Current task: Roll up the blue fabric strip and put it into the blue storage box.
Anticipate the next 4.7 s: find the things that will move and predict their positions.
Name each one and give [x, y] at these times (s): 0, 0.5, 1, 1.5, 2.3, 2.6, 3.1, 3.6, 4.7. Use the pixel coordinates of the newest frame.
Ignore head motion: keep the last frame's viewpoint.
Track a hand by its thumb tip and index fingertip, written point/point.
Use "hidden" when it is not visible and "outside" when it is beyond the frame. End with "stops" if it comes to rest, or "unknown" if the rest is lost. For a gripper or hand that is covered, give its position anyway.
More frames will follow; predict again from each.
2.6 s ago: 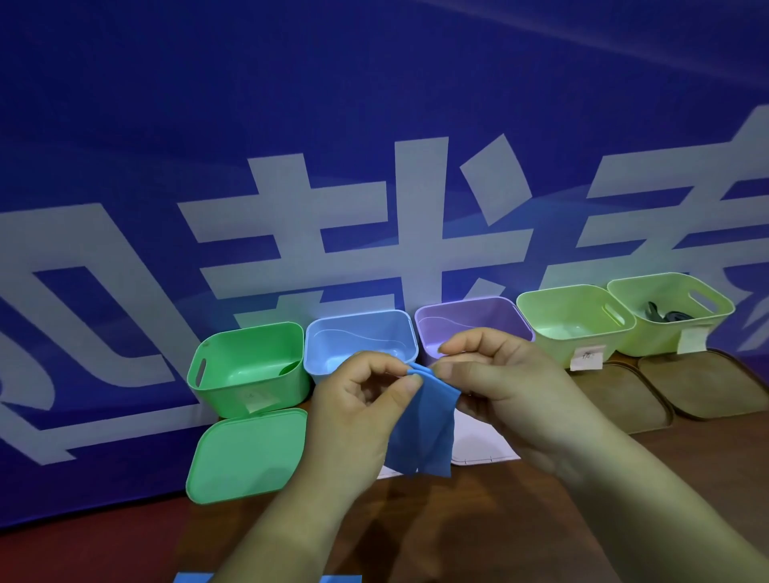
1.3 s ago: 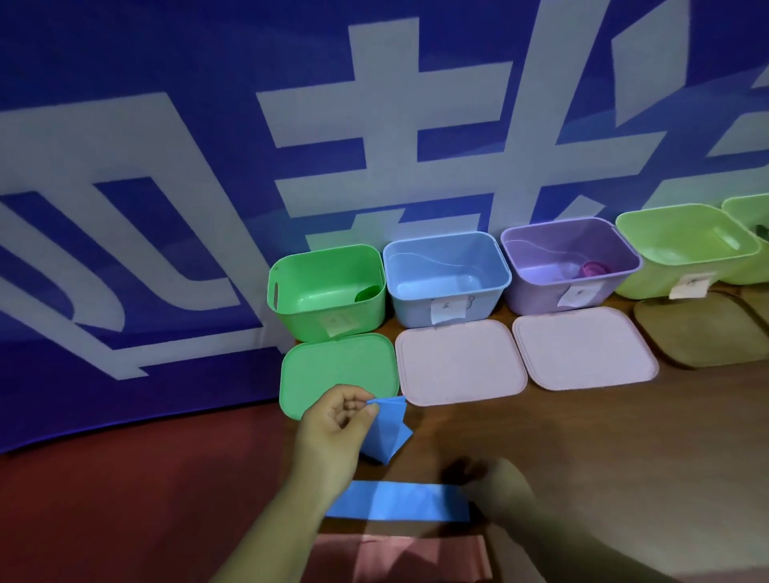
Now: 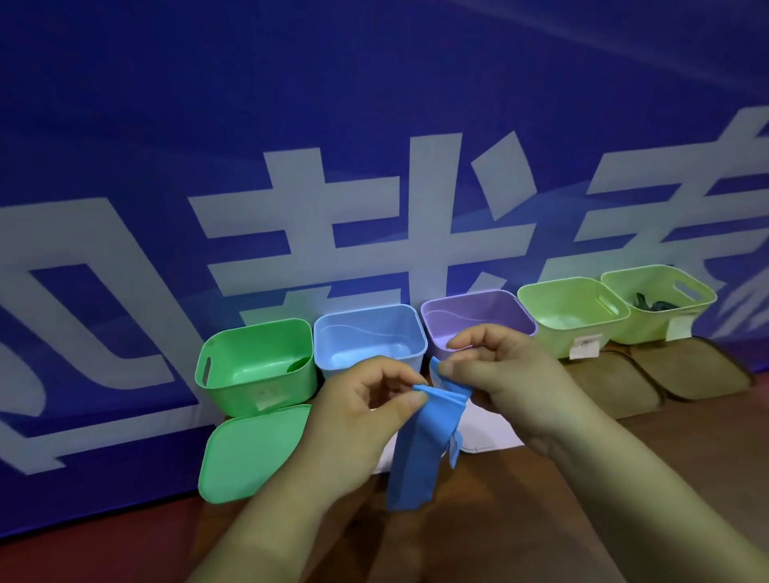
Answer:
blue fabric strip: [419, 447] [466, 431] [460, 389] [467, 365] [469, 223] [469, 221] [459, 217] [457, 223] [481, 292]
blue fabric strip: [452, 409] [481, 431] [474, 388] [493, 355] hidden hidden hidden hidden hidden
left hand: [424, 396]/[427, 384] [465, 368]/[464, 348] [450, 348]/[453, 324] [469, 318]/[444, 271] [484, 273]/[436, 187] [503, 274]/[434, 184] [469, 265]/[414, 185] [486, 258]/[428, 204] [480, 237]/[466, 177]
right hand: [438, 369]/[447, 350] [478, 352]/[482, 333] [467, 337]/[470, 320] [478, 279]/[474, 257] [515, 111]/[522, 82] [516, 105]/[521, 72] [511, 108]/[514, 79] [509, 106]/[512, 77] [509, 169]/[508, 143]

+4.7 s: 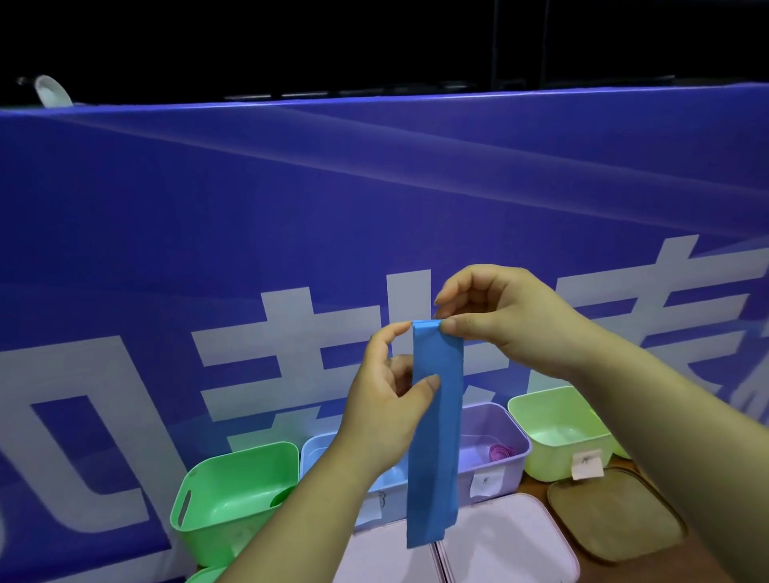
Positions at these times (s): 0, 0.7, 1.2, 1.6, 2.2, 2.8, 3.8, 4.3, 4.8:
blue fabric strip: [434, 430] [436, 428] [436, 447] [454, 441] [538, 465] [603, 458] [654, 470] [714, 482] [725, 470]
left hand: [434, 375]/[415, 326] [431, 354]/[439, 324] [427, 356]/[439, 336] [440, 361]/[443, 337] [512, 378]/[521, 351] [566, 376]/[575, 341] [633, 397]/[640, 344] [682, 414]/[699, 362] [684, 411]/[689, 378]
right hand: [444, 324]/[440, 307] [454, 327]/[455, 319] [458, 356]/[452, 331] [469, 353]/[463, 340] [535, 359]/[527, 347] [603, 369]/[597, 343] [666, 367]/[658, 349] [708, 381]/[698, 370] [724, 409]/[724, 378]

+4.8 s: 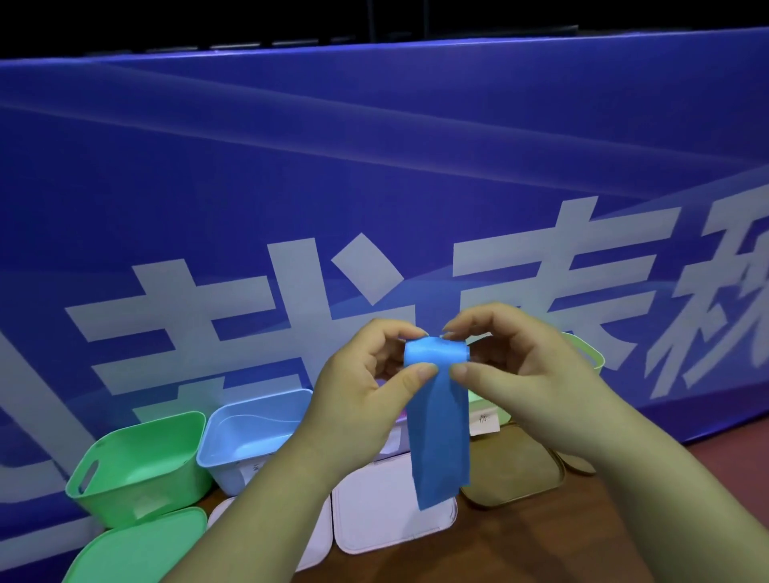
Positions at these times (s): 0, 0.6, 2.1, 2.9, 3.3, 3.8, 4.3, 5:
blue fabric strip: [439, 421] [321, 439] [117, 457] [130, 446] [142, 457] [133, 465] [133, 460] [138, 448]
left hand: [430, 368]/[428, 336] [328, 388]/[311, 323] [136, 424]/[113, 373] [141, 417]/[133, 378] [161, 428]/[146, 372] [155, 426]/[143, 388] [155, 439]/[152, 376] [142, 429]/[137, 388]
right hand: [453, 364]/[445, 335] [351, 367]/[346, 337] [153, 404]/[144, 375] [162, 411]/[144, 384] [177, 400]/[174, 377] [165, 399]/[162, 388] [176, 410]/[163, 373] [182, 396]/[181, 383]

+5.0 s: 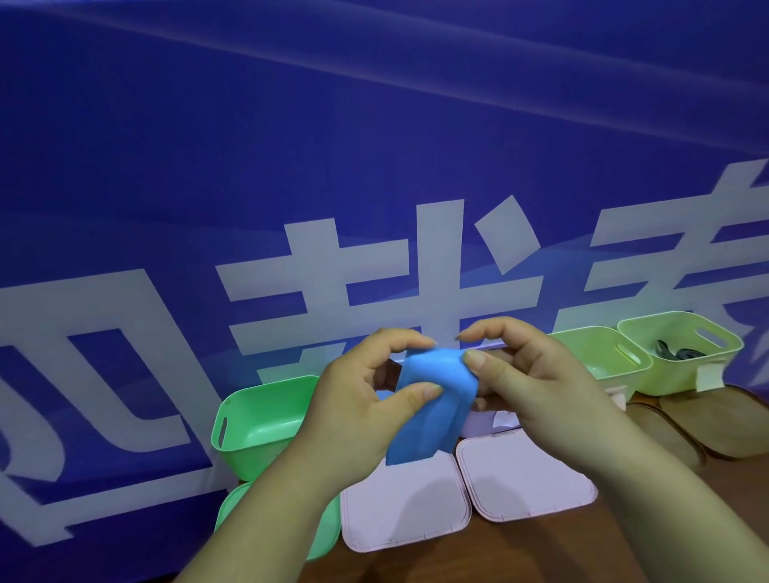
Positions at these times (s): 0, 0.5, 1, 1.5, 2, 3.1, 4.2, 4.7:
blue fabric strip: [435, 406] [435, 396] [431, 397] [435, 403] [437, 388] [438, 392] [413, 363] [413, 397]
left hand: [436, 386]/[433, 344] [436, 391]/[425, 321] [430, 397]/[419, 322] [435, 395]/[429, 349] [432, 407]/[423, 331] [431, 410]/[423, 344] [414, 369]/[408, 346] [413, 408]/[416, 386]
right hand: [468, 355]/[461, 341] [464, 371]/[459, 341] [463, 374]/[450, 351] [453, 382]/[447, 353] [463, 375]/[456, 341] [464, 377]/[455, 356] [446, 369]/[444, 358] [434, 398]/[433, 383]

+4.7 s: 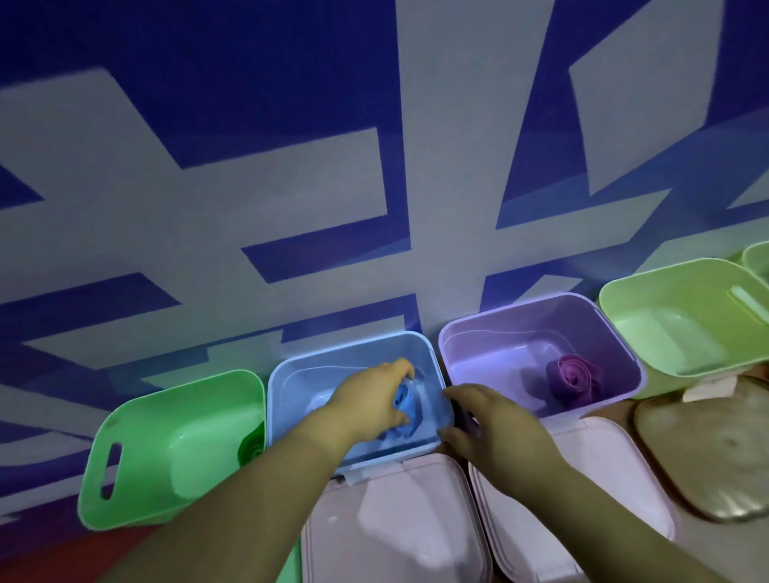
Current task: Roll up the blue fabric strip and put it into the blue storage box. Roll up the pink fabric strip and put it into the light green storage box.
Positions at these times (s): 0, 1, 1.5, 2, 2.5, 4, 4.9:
blue fabric strip: [405, 403] [427, 418] [424, 421] [424, 421] [424, 421] [424, 421] hidden
left hand: [406, 419]/[410, 380] [427, 421]/[422, 400] [364, 460]/[362, 452] outside outside outside outside
right hand: [441, 433]/[439, 396] [442, 428]/[442, 390] [464, 482]/[468, 465] outside outside outside outside

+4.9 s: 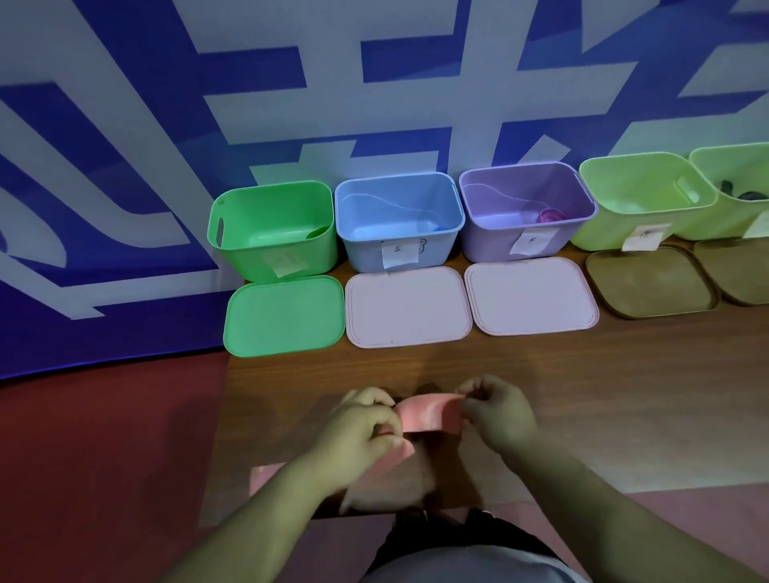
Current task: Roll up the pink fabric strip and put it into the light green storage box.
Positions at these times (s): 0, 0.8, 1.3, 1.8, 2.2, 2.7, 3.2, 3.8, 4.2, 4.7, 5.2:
pink fabric strip: [379, 462] outside outside outside outside outside outside outside outside outside outside
pink fabric strip: [430, 412] outside outside outside outside outside outside outside outside outside hidden
left hand: [400, 436]/[399, 437] [738, 56]/[744, 55] outside outside outside outside outside outside outside outside outside
right hand: [464, 409]/[461, 401] outside outside outside outside outside outside outside outside outside outside

